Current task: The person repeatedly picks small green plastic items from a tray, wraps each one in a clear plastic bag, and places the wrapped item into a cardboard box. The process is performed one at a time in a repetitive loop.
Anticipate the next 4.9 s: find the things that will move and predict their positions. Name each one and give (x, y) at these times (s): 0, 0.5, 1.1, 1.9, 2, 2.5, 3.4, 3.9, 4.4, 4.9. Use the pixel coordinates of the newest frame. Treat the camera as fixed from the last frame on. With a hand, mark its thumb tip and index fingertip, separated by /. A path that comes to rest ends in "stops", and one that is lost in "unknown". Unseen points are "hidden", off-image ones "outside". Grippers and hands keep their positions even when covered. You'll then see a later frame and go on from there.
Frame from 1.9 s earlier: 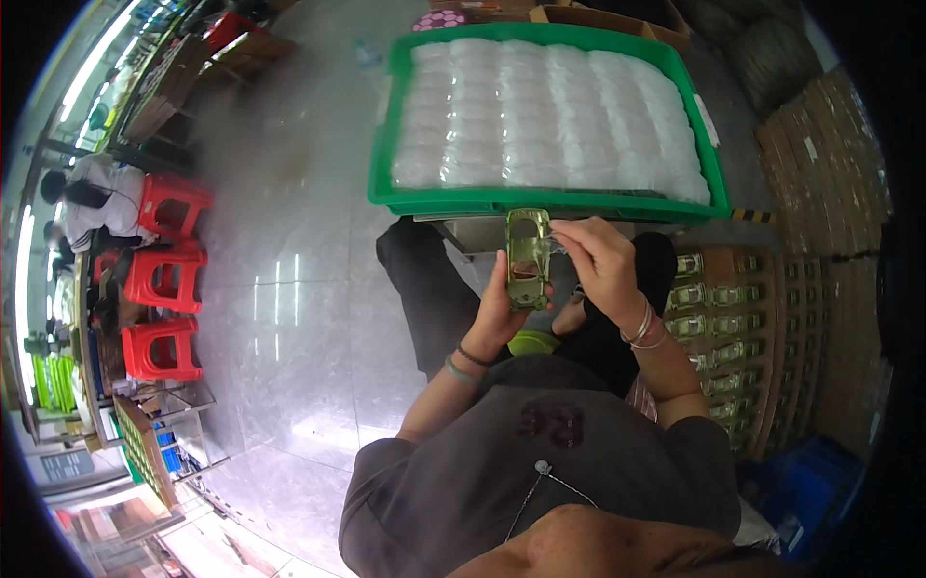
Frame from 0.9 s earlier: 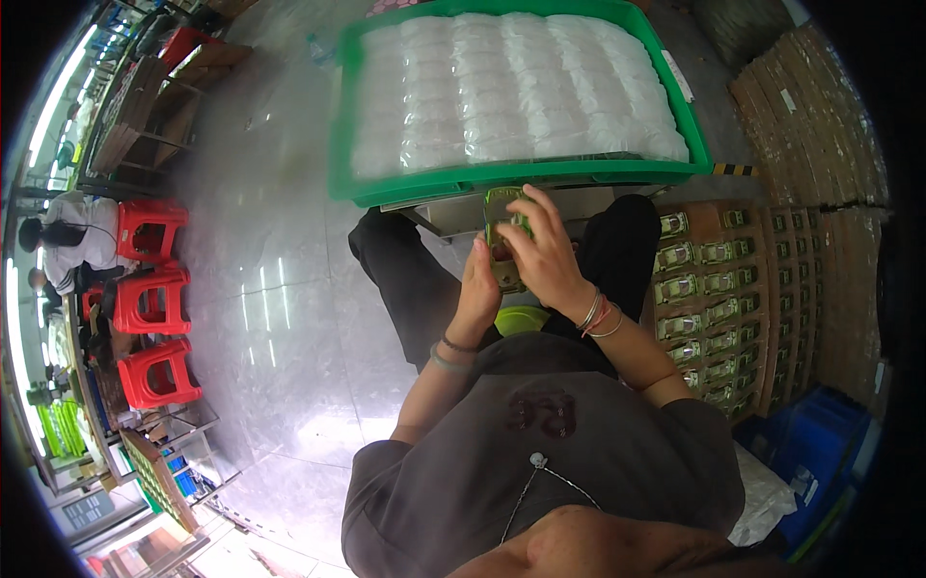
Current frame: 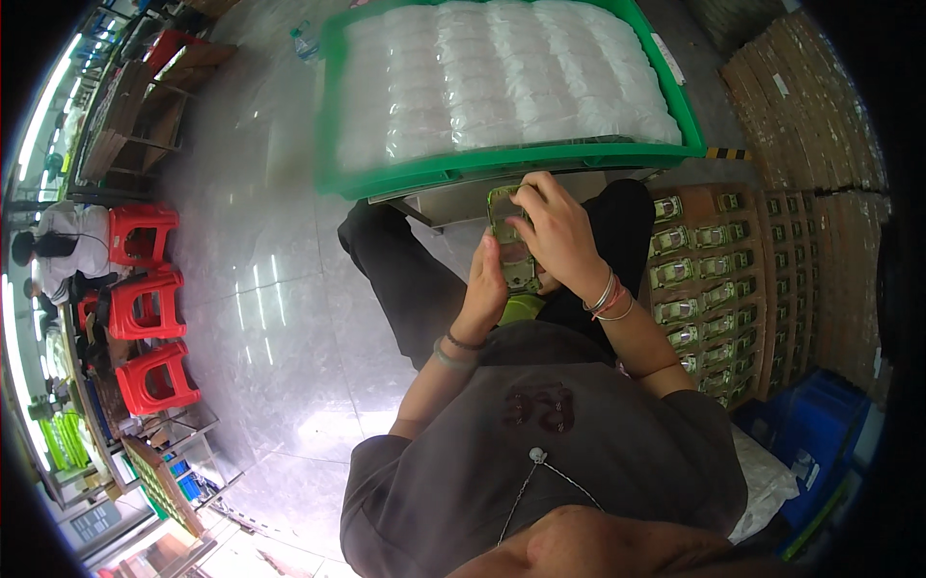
green toy car shell: (511, 238) (514, 240) (517, 239) (524, 235) (525, 231) (688, 240) (718, 210) (737, 189) (711, 196) (697, 200)
green toy car shell: (729, 201) (729, 201) (729, 201) (729, 201) (729, 201) (729, 201) (728, 197) (688, 248) (528, 259) (525, 258)
left hand: (487, 233)/(514, 223) (512, 235)/(521, 228) (504, 227)/(512, 225) (512, 222)/(522, 230) (513, 222)/(521, 225) (545, 256)/(546, 240) (501, 256)/(502, 254) (565, 257)/(567, 232) (482, 258)/(509, 268) (480, 259)/(502, 265)
right hand: (516, 220)/(521, 202) (520, 213)/(527, 203) (514, 227)/(515, 221) (525, 224)/(529, 221) (526, 222)/(530, 219) (675, 249)/(663, 253) (708, 189)/(722, 194) (672, 239)/(674, 226) (710, 179)/(707, 181) (685, 189)/(685, 197)

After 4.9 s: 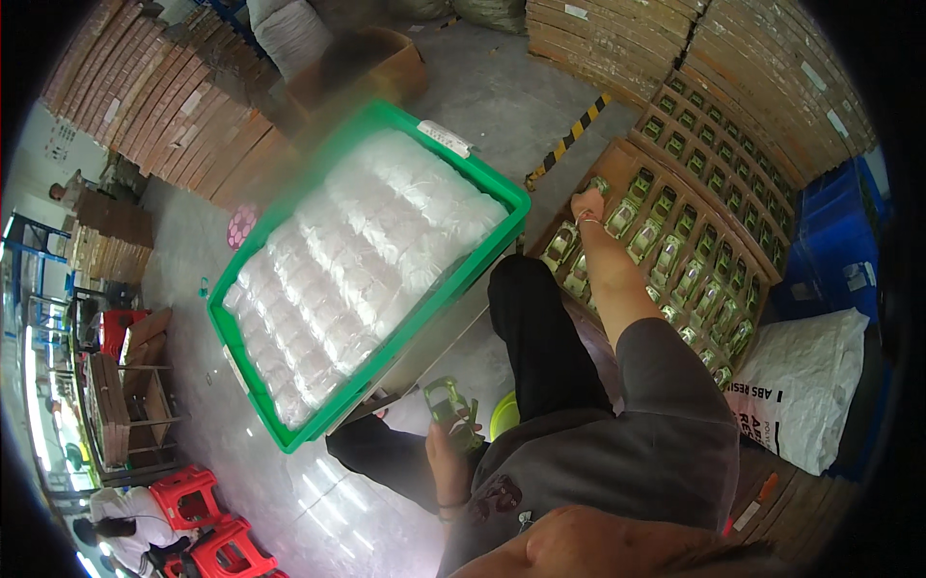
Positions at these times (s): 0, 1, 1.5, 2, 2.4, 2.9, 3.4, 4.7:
green toy car shell: (453, 415) (416, 430) (411, 433) (394, 418) (400, 431) (404, 438) (417, 434) (613, 226)
clear plastic window insert: hidden hidden (290, 154) (408, 391) (397, 417) (417, 406) (431, 403) hidden
left hand: (432, 424)/(456, 411) (429, 427)/(434, 410) (417, 424)/(428, 407) (391, 410)/(420, 385) (398, 422)/(425, 395) (404, 420)/(435, 394) (430, 406)/(439, 397) (482, 384)/(485, 372)
right hand: (577, 195)/(583, 200) (317, 189)/(321, 189) (298, 153)/(288, 150) (404, 369)/(396, 365) (403, 398)/(389, 399) (410, 391)/(403, 388) (430, 399)/(409, 396) (609, 241)/(605, 255)

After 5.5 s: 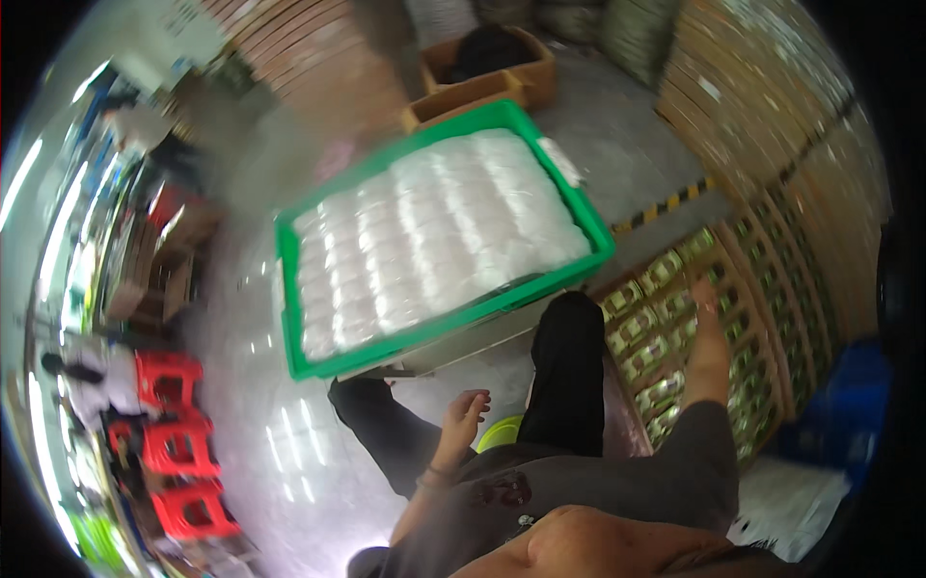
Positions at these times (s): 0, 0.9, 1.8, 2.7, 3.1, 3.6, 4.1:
green toy car shell: (713, 275) (448, 405) (427, 399) (428, 403) (426, 408) (433, 404) (441, 406)
clear plastic window insert: hidden hidden (434, 341) (418, 401) (424, 398) (431, 396) hidden
left hand: (479, 398)/(484, 394) (445, 397)/(472, 388) (416, 395)/(449, 386) (414, 404)/(449, 398) (415, 404)/(451, 395) (416, 404)/(447, 391) (438, 391)/(448, 391)
right hand: (687, 272)/(698, 271) (443, 341)/(434, 325) (456, 327)/(446, 325) (436, 390)/(420, 385) (431, 388)/(423, 385) (435, 380)/(424, 373) (446, 391)/(434, 380)

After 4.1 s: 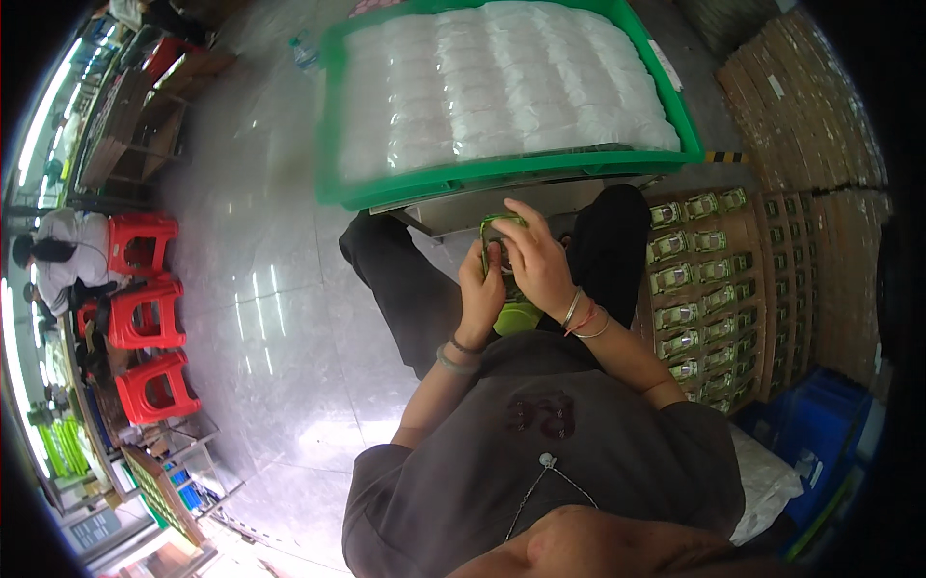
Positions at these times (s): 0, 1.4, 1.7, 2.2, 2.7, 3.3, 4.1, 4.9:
green toy car shell: (503, 257) (676, 254) (714, 244) (740, 228) stops
green toy car shell: hidden (765, 266) (765, 266) (742, 252) (724, 235) (520, 246) (477, 260) (472, 246)
clear plastic window insert: hidden hidden hidden hidden hidden hidden (531, 103) (514, 202)
left hand: (496, 242)/(505, 244) (636, 251)/(629, 236) (603, 260)/(602, 248) (514, 253)/(518, 252) (576, 263)/(576, 236) (485, 249)/(510, 239) (477, 243)/(508, 234) (463, 240)/(508, 241)
right hand: (511, 241)/(504, 224) (629, 261)/(629, 254) (694, 251)/(686, 254) (714, 244)/(724, 250) (733, 233)/(734, 222) (476, 61)/(478, 50) (530, 100)/(518, 82) (533, 187)/(530, 177)

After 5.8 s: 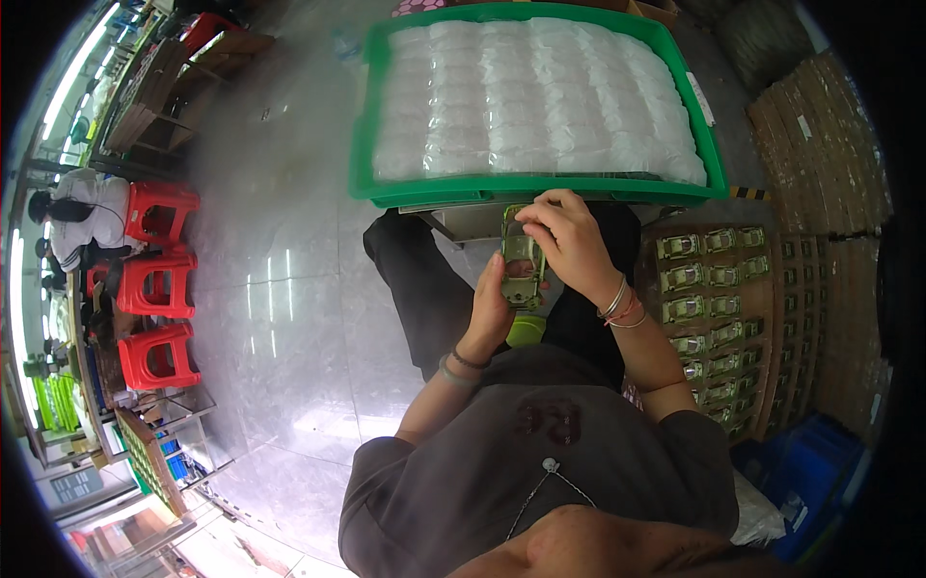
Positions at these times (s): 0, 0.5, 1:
right hand: (530, 228)/(524, 217) (534, 231)/(523, 214) (526, 247)/(529, 227)

